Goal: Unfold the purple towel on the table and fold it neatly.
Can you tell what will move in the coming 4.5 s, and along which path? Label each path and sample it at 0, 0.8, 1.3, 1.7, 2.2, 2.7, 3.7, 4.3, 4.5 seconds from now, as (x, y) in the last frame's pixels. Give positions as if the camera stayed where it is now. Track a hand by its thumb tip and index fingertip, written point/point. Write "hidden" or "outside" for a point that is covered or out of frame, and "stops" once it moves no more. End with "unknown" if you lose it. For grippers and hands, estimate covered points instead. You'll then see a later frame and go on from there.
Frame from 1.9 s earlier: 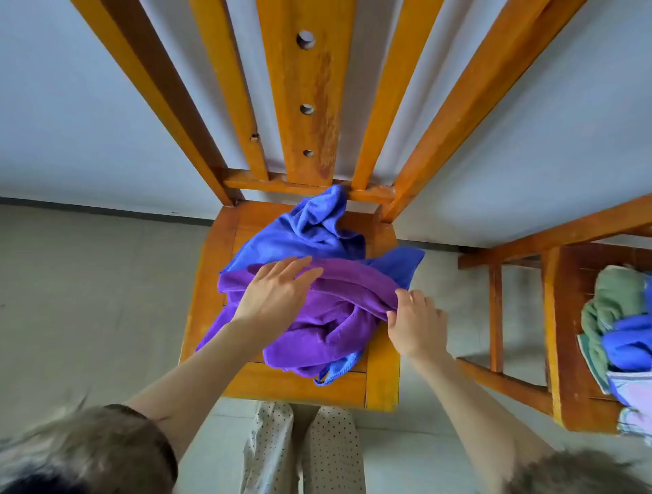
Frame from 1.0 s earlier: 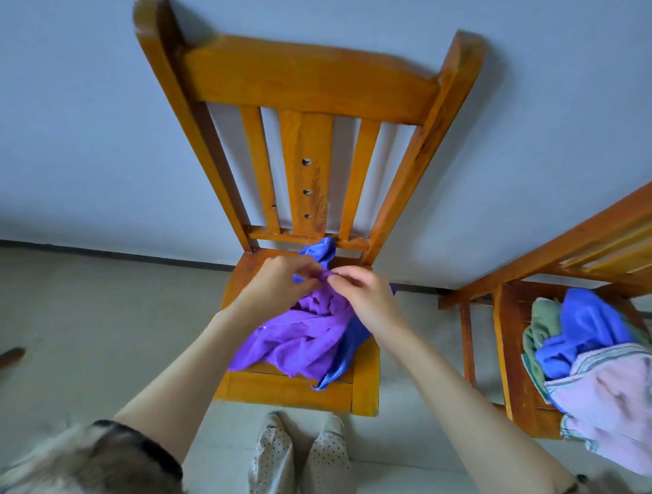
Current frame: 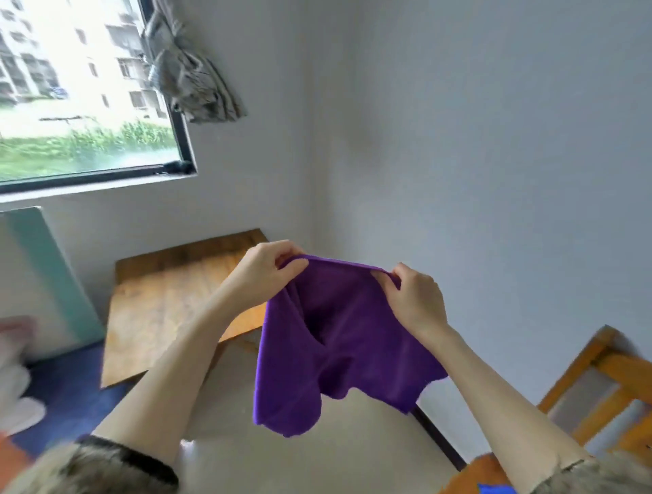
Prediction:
purple towel: (341, 336) (201, 279) (198, 271) (203, 271) (206, 282) (203, 283) (188, 274) (183, 284) (183, 285)
left hand: (303, 263)/(307, 268) (145, 244)/(142, 246) (160, 253)/(160, 258) (168, 246)/(167, 252) (179, 297)/(179, 294) (163, 304)/(164, 306) (139, 304)/(140, 302) (111, 318)/(107, 322) (115, 318)/(112, 319)
right hand: (374, 268)/(392, 288) (235, 235)/(240, 240) (228, 232)/(235, 236) (231, 233)/(231, 237) (212, 275)/(212, 271) (196, 299)/(195, 291) (165, 287)/(164, 285) (148, 295)/(151, 292) (154, 307)/(156, 298)

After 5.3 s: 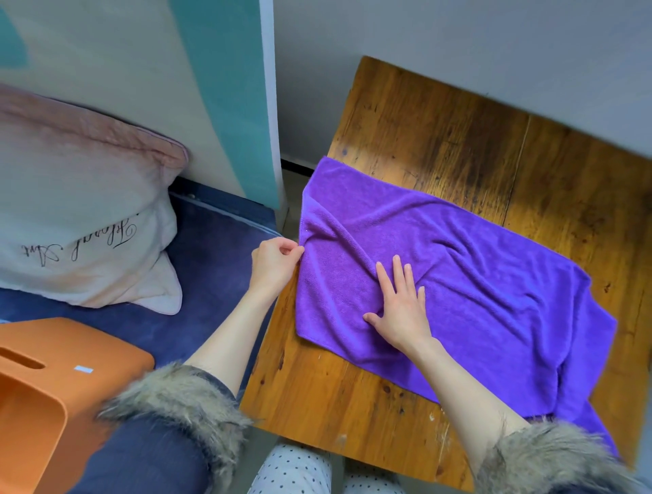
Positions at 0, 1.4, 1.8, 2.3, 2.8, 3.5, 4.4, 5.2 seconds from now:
purple towel: (440, 297) (435, 295) (443, 300) (442, 305) (480, 319) (504, 333) (521, 344) (488, 320)
left hand: (300, 245)/(299, 247) (366, 340)/(371, 286) (406, 340)/(404, 279) (508, 370)/(523, 310) (539, 354)/(541, 310) (581, 398)/(563, 342) (634, 483)/(600, 441) (588, 392)/(554, 392)
right hand: (364, 312)/(381, 259) (413, 339)/(448, 296) (467, 338)/(487, 304) (582, 353)/(582, 358) outside (650, 424)/outside (628, 433)/(611, 441) outside

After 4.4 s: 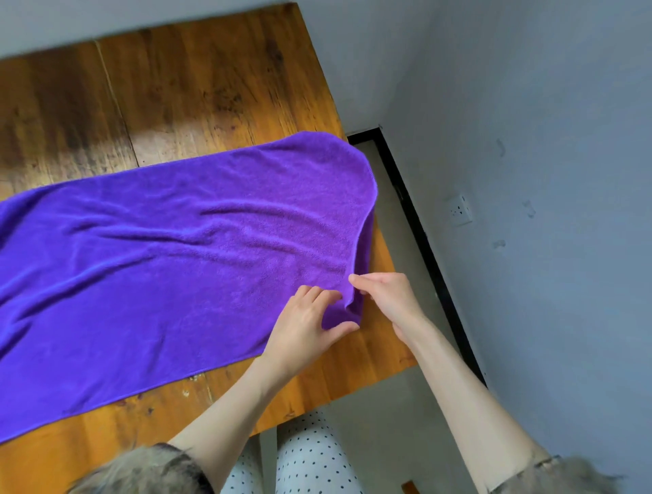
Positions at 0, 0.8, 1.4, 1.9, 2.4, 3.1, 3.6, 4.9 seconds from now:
purple towel: (178, 275) (142, 273) (17, 315) outside (50, 306) (166, 310) (183, 310) (184, 299)
left hand: (358, 322)/(340, 300) (260, 275)/(254, 293) (42, 348)/(27, 373) outside outside (88, 280)/(89, 259) (80, 289)/(78, 281) (17, 272)/(17, 268)
right hand: (349, 276)/(355, 290) (351, 144)/(354, 156) (118, 148)/(129, 154) outside (82, 257)/(69, 218) (237, 277)/(259, 266) (219, 199)/(217, 180) (189, 149)/(192, 151)

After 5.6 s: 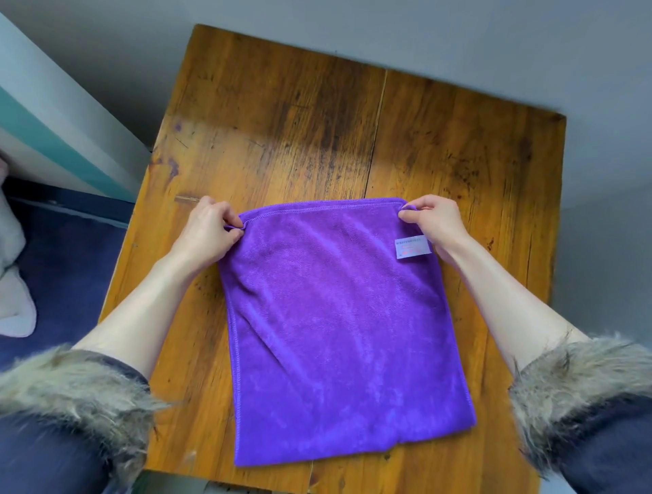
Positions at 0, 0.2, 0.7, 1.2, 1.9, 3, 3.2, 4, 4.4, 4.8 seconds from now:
purple towel: (341, 328) (340, 327) (343, 313) (344, 231) (366, 254) (384, 126) outside (339, 352) (341, 322) (341, 292)
left hand: (237, 227)/(238, 225) (236, 221)/(235, 222) (200, 192)/(202, 195) (2, 4)/outside unknown
right hand: (397, 215)/(401, 212) (397, 215)/(401, 211) (468, 181)/(462, 182) outside unknown

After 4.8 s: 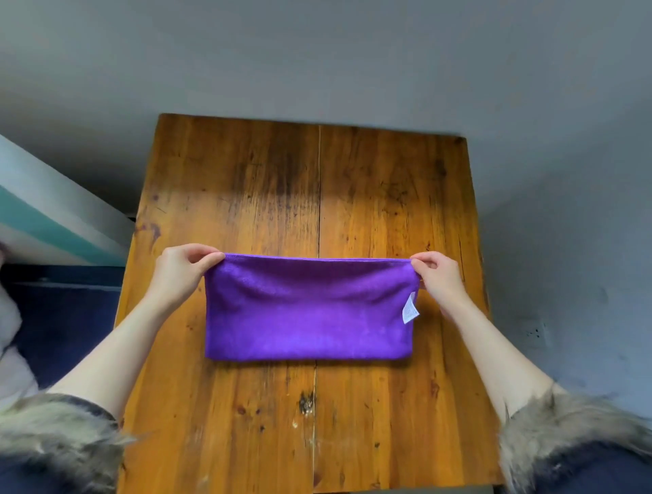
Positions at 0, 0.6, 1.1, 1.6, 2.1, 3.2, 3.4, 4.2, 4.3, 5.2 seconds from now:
left hand: (221, 254)/(223, 256) (226, 252)/(227, 259) (218, 260)/(221, 266) (220, 252)/(215, 260) (214, 311)/(211, 322) (309, 315)/(309, 287) (277, 320)/(273, 290) (228, 301)/(211, 303) (228, 300)/(213, 303) (256, 317)/(253, 288)
right hand: (415, 259)/(409, 259) (405, 260)/(400, 265) (411, 266)/(404, 271) (406, 257)/(405, 268) (408, 315)/(400, 322) (327, 305)/(331, 277) (351, 305)/(363, 277) (296, 285)/(305, 257) (298, 283)/(306, 254) (301, 323)/(303, 298)

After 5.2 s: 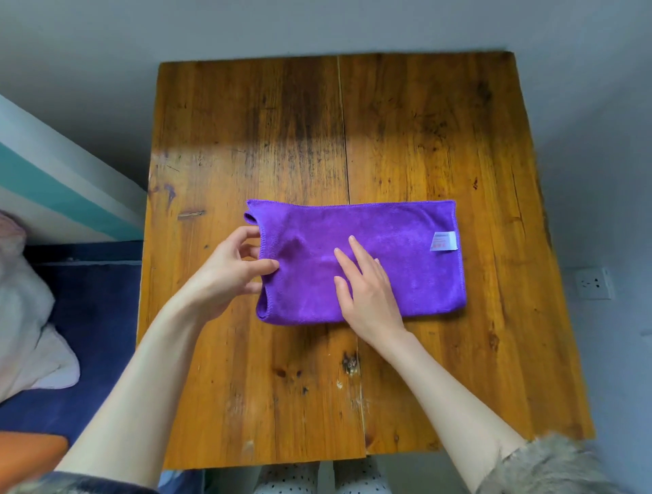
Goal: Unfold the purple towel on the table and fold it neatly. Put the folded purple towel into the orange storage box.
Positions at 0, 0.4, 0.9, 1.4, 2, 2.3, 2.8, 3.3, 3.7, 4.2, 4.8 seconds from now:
purple towel: (359, 262) (405, 254) (413, 258) (408, 257) (410, 259) (408, 258) (404, 259) (406, 262) (377, 293) (76, 459) outside
left hand: (287, 267)/(281, 237) (427, 241)/(424, 214) (470, 245)/(459, 231) (409, 271)/(402, 237) (396, 248)/(389, 217) (397, 237)/(385, 208) (365, 238)/(348, 232) (371, 263)/(357, 247) (335, 301)/(324, 283) outside outside
right hand: (337, 276)/(336, 249) (465, 277)/(450, 273) (472, 270)/(451, 278) (435, 247)/(437, 219) (430, 236)/(435, 205) (430, 234)/(439, 200) (445, 240)/(444, 256) (437, 249)/(443, 253) (411, 272)/(408, 269) (127, 395)/(112, 378) outside

